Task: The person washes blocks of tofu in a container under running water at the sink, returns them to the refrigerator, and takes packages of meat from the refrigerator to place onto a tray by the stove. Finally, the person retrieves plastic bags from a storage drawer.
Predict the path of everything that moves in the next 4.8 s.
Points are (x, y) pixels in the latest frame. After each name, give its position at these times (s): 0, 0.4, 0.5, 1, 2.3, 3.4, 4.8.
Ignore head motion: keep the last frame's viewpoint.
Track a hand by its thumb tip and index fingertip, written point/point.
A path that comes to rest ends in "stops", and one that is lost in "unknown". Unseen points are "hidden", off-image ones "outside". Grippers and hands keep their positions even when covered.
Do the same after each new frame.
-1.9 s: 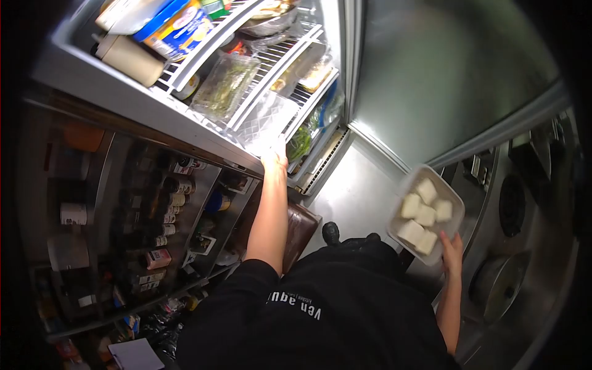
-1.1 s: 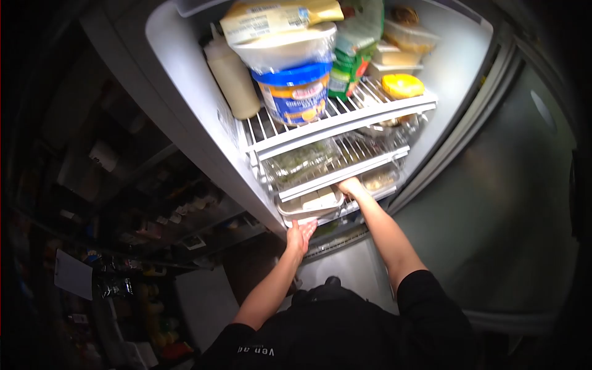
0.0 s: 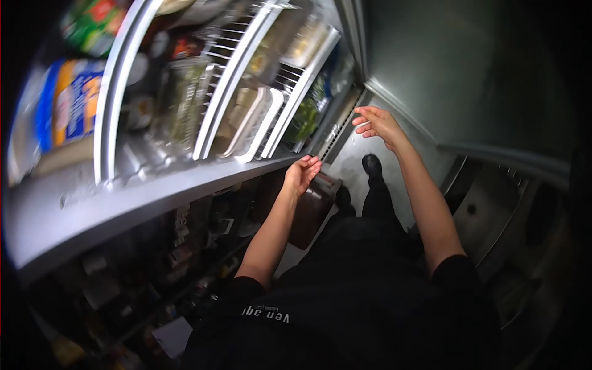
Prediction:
wrapped tray labelled '15 orders': hidden (317, 110) (317, 110) (317, 110) (325, 110) (348, 130) (444, 273)
metal tray of bagged meat: hidden (305, 135) (305, 135) (305, 135) (320, 133) (314, 132) (314, 132)
left hand: (305, 161)/(309, 156) (312, 153)/(316, 153) (309, 148)/(313, 148) (307, 136)/(309, 134) (322, 140)/(325, 138) (316, 135)/(325, 125) (431, 253)/(437, 259)
right hand: (362, 110)/(356, 112) (357, 178)/(352, 179) (362, 184)/(358, 185) (368, 187)/(364, 188) (331, 109)/(332, 104) (374, 143)/(370, 135) (430, 312)/(438, 299)

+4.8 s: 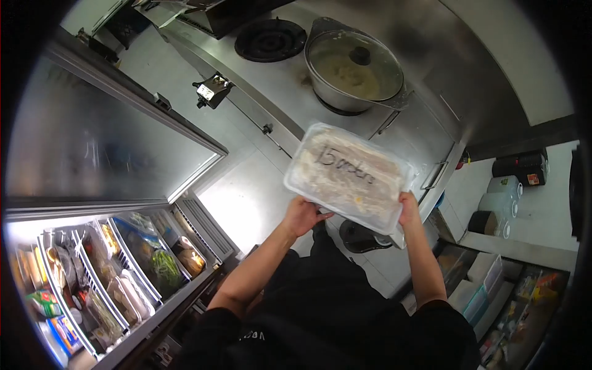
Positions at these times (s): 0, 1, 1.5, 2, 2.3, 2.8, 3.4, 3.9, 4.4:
wrapped tray labelled '15 orders': (350, 178) (409, 158) stops
metal tray of bagged meat: (188, 254) (188, 254) (188, 254) (188, 254) (188, 254) (193, 247) (206, 226) (225, 204) (291, 210)
left hand: (311, 193)/(326, 186) (338, 194)/(338, 195) (275, 232)/(275, 233) (228, 267)/(234, 266) (216, 272)/(221, 269) (216, 261)/(219, 260) (195, 262)/(198, 254) (208, 239)/(215, 238) (243, 220)/(245, 219)
right hand: (399, 199)/(389, 185) (446, 132)/(446, 131) (416, 151)/(418, 157) (259, 229)/(263, 230) (212, 249)/(218, 246) (201, 243)/(203, 240) (221, 210)/(223, 212) (264, 197)/(264, 198) (337, 222)/(337, 225)

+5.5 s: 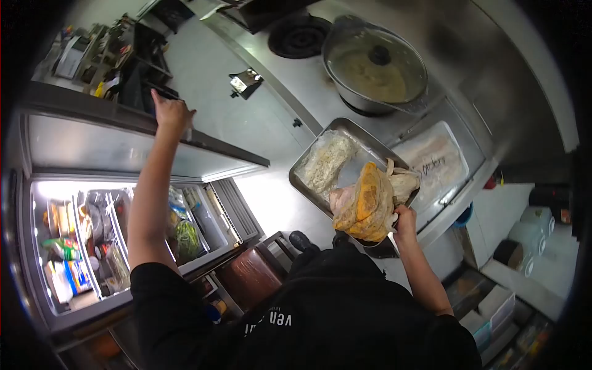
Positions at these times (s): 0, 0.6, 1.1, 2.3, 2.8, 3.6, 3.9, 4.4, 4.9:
metal tray of bagged meat: (352, 180) (301, 111) (294, 91) (287, 85) (295, 80) stops
glass refrigerator door: (125, 143) (106, 205) (86, 144) stops
large bag of orange marinated meat: (364, 203) (364, 203) (364, 203) (364, 203) (364, 203) (291, 88) (285, 84) (284, 84) (298, 93)
left hand: (194, 111)/(177, 109) (198, 179)/(190, 182) (246, 99)/(241, 91) (254, 90)/(248, 95) (260, 82)/(257, 89) (265, 79)/(259, 76) (265, 78)/(261, 77) (262, 72)/(259, 74) (253, 62)/(255, 68)
right hand: (396, 209)/(393, 204) (327, 129)/(327, 128) (310, 105)/(308, 105) (422, 91)/(412, 98) (405, 98)/(403, 109) (288, 106)/(298, 99) (276, 85)/(291, 78) (281, 73)/(291, 66) (313, 84)/(322, 75)

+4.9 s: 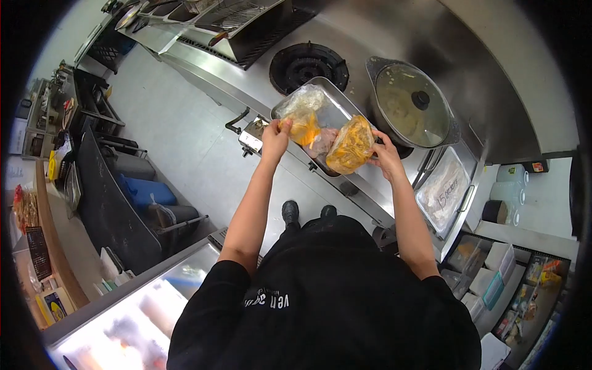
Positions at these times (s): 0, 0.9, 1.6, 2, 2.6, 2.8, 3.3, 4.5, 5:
small bag of orange marinated meat: (302, 128) (391, 181) (391, 171) stops
small bag of orange marinated meat: (355, 139) (361, 141) (354, 136) (346, 135) (347, 125) (375, 120) (409, 204) (386, 193) (395, 192)
large bag of orange marinated meat: (347, 153) (349, 155) (344, 158) (339, 157) (332, 149) (334, 144) (332, 144) (327, 145) (327, 145)
left hand: (290, 120)/(287, 125) (380, 190)/(374, 176) (340, 177)/(331, 153) (338, 168)/(333, 154) (328, 165)/(320, 153) (324, 151)/(316, 141) (327, 149)/(321, 135) (263, 184)/(252, 176) (293, 181)/(277, 167)
right hand: (371, 147)/(372, 132) (402, 182)/(398, 178) (355, 135)/(366, 131) (353, 147)/(340, 142) (355, 126)/(353, 115) (380, 124)/(384, 116) (421, 195)/(419, 196) (391, 192)/(396, 182) (361, 166)/(350, 146)

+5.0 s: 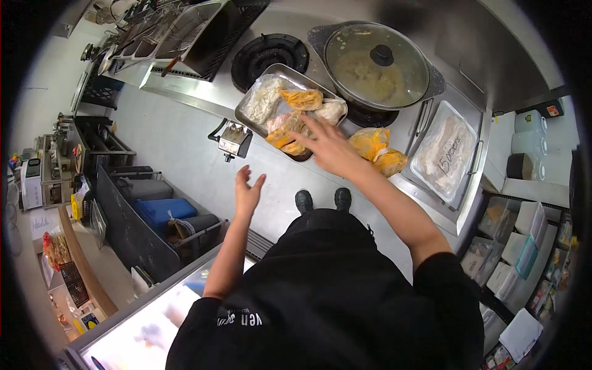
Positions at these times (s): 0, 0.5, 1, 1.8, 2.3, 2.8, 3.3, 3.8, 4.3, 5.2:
metal tray of bagged meat: (290, 111) (290, 110) (289, 112) (273, 111) (274, 110) (263, 113) (272, 103) (260, 101) (214, 113) hidden
large bag of orange marinated meat: (290, 135) (283, 130) (345, 146) (337, 146) (337, 146) (337, 146) (337, 146) (337, 146) hidden hidden
small bag of orange marinated meat: (302, 99) (302, 99) (302, 99) (280, 97) (310, 89) (369, 144) (360, 146) (346, 153) hidden hidden
left hand: (264, 177)/(248, 167) (293, 159)/(283, 154) (294, 155)/(286, 152) (265, 153)/(261, 148) (267, 139)/(266, 139) (241, 139)/(241, 139) (261, 134)/(254, 131) (251, 143)/(233, 134) (180, 166)/(168, 165) (91, 155)/(90, 155)
right hand: (321, 148)/(298, 131) (286, 142)/(284, 112) (344, 141)/(359, 127) (288, 108)/(283, 89) (304, 109)/(320, 86) (357, 155)/(380, 141) (347, 166)/(380, 138) (312, 115)/(311, 110) (183, 112)/(181, 101) (110, 120)/(111, 119)

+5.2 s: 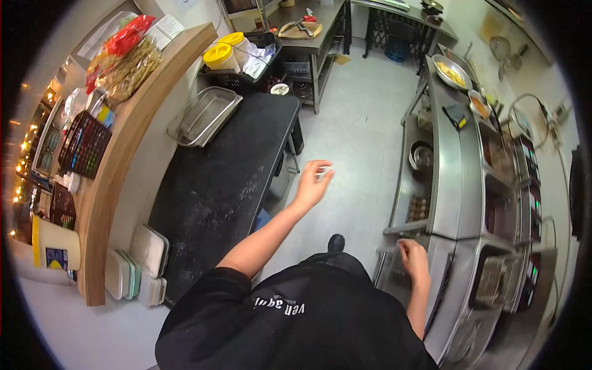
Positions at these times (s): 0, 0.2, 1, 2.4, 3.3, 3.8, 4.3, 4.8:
roll of plastic bags: hidden hidden (256, 51) (246, 58) (253, 50) (243, 52) (243, 45) (241, 47)
clear plastic bag: (256, 65) (256, 65) (256, 65) (266, 52) (249, 53) (256, 57) (254, 66) (256, 66)
left hand: (331, 174)/(329, 166) (296, 131)/(293, 127) (265, 62)/(257, 62) (249, 69)/(246, 70) (250, 64)/(247, 62) (249, 66)/(241, 68) (244, 62)/(241, 57) (244, 65)/(241, 59)
right hand: (402, 244)/(402, 240) (390, 147)/(389, 145) (284, 35)/(281, 36) (281, 41)/(280, 42) (242, 55)/(248, 64) (258, 51)/(252, 59) (253, 57)/(252, 59) (265, 60)/(257, 62)

